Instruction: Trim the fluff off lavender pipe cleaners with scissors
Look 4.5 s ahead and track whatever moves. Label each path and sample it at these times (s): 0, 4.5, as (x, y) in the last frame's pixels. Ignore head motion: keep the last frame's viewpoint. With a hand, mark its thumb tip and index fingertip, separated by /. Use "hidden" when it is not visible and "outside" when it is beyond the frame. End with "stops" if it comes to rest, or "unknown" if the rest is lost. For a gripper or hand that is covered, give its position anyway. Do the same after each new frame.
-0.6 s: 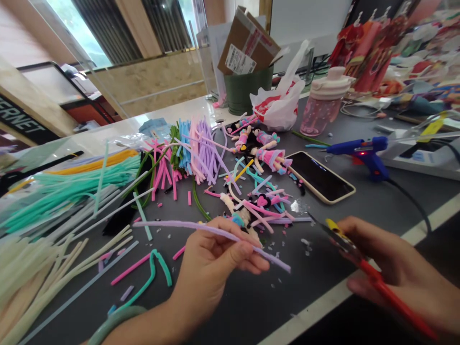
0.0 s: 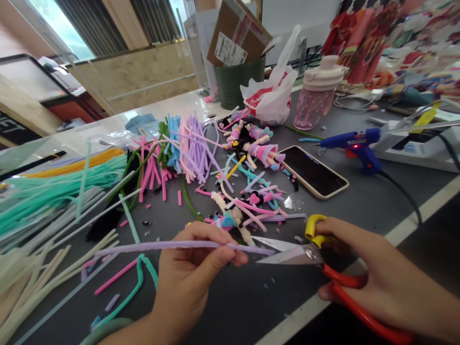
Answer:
lavender pipe cleaner: (185, 244) (252, 254)
scissors with red and yellow handles: (321, 259) (342, 266)
left hand: (246, 246)/(230, 248) (234, 240)/(221, 242)
right hand: (317, 279)/(309, 242) (334, 300)/(320, 276)

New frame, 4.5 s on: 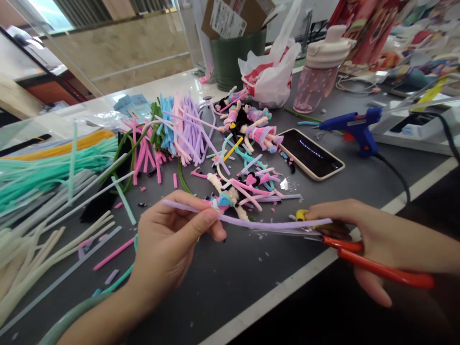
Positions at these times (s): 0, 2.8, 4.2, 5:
lavender pipe cleaner: (246, 224) (208, 201) (225, 213) (231, 218)
scissors with red and yellow handles: (332, 238) hidden (308, 235) (305, 237)
left hand: (228, 212)/(215, 213) (175, 180)/(155, 194) (205, 189)/(183, 214) (199, 188)/(190, 212)

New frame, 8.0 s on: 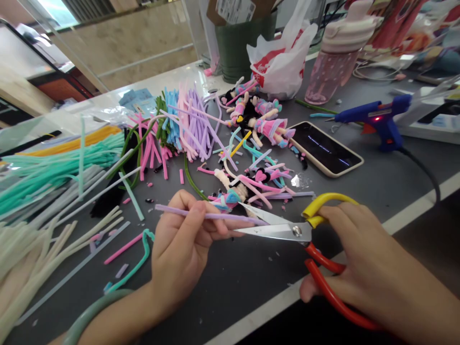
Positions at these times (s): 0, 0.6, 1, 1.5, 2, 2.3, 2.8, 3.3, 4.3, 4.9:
lavender pipe cleaner: (241, 219) (243, 223) (243, 223) (242, 225) (240, 224) (240, 222) (241, 222) (238, 221) (239, 228) (243, 230)
left hand: (222, 198)/(204, 221) (219, 200)/(206, 226) (215, 199)/(206, 224) (213, 200)/(208, 225) (213, 199)/(206, 227) (212, 199)/(207, 227) (210, 198)/(207, 226) (210, 196)/(205, 226) (221, 203)/(209, 227) (227, 205)/(213, 228)
right hand: (291, 277)/(307, 228) (283, 270)/(300, 223) (285, 270)/(308, 236) (283, 287)/(320, 253) (286, 299)/(319, 255) (284, 289)/(322, 258) (287, 273)/(327, 262) (298, 267)/(328, 260) (293, 270)/(320, 248) (292, 279)/(319, 255)

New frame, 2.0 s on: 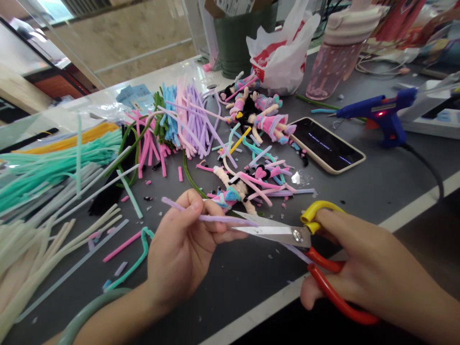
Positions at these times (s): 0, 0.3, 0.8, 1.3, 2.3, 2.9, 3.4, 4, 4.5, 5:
lavender pipe cleaner: (239, 221) (239, 220) (240, 219) (237, 219) (238, 226) (242, 228) (243, 226) (242, 226) (247, 231) (247, 232)
left hand: (211, 197)/(204, 225) (211, 197)/(205, 225) (208, 195)/(205, 224) (208, 194)/(203, 224) (219, 200)/(207, 225) (225, 202)/(211, 226) (224, 200)/(216, 223) (225, 201)/(220, 223) (234, 212)/(223, 230) (234, 210)/(220, 230)
right hand: (286, 297)/(319, 253) (284, 287)/(323, 256) (288, 271)/(328, 259) (298, 265)/(329, 258) (293, 268)/(321, 246) (293, 277)/(320, 252) (294, 273)/(321, 255) (293, 281)/(323, 258) (297, 277)/(323, 250) (300, 264)/(319, 244)

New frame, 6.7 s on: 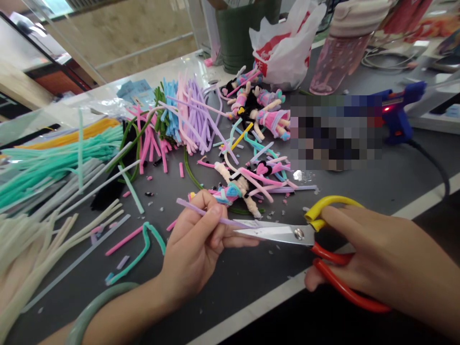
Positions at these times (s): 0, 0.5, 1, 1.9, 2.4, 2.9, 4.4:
lavender pipe cleaner: (249, 228) (248, 227) (248, 227) (254, 228) (247, 219) (241, 223) (240, 226)
scissors with red and yellow handles: (310, 240) (311, 239) (311, 238) (321, 234) (318, 235) (299, 235) (295, 240)
left hand: (236, 204)/(214, 224) (237, 204)/(215, 223) (237, 205)/(219, 224) (239, 203)/(223, 223) (229, 195)/(226, 217) (227, 193)/(220, 208) (230, 196)/(222, 213)
right hand: (295, 266)/(324, 237) (298, 263)/(321, 235) (300, 274)/(320, 233) (306, 252)/(329, 230) (298, 262)/(326, 234) (276, 265)/(303, 226) (287, 269)/(307, 236)

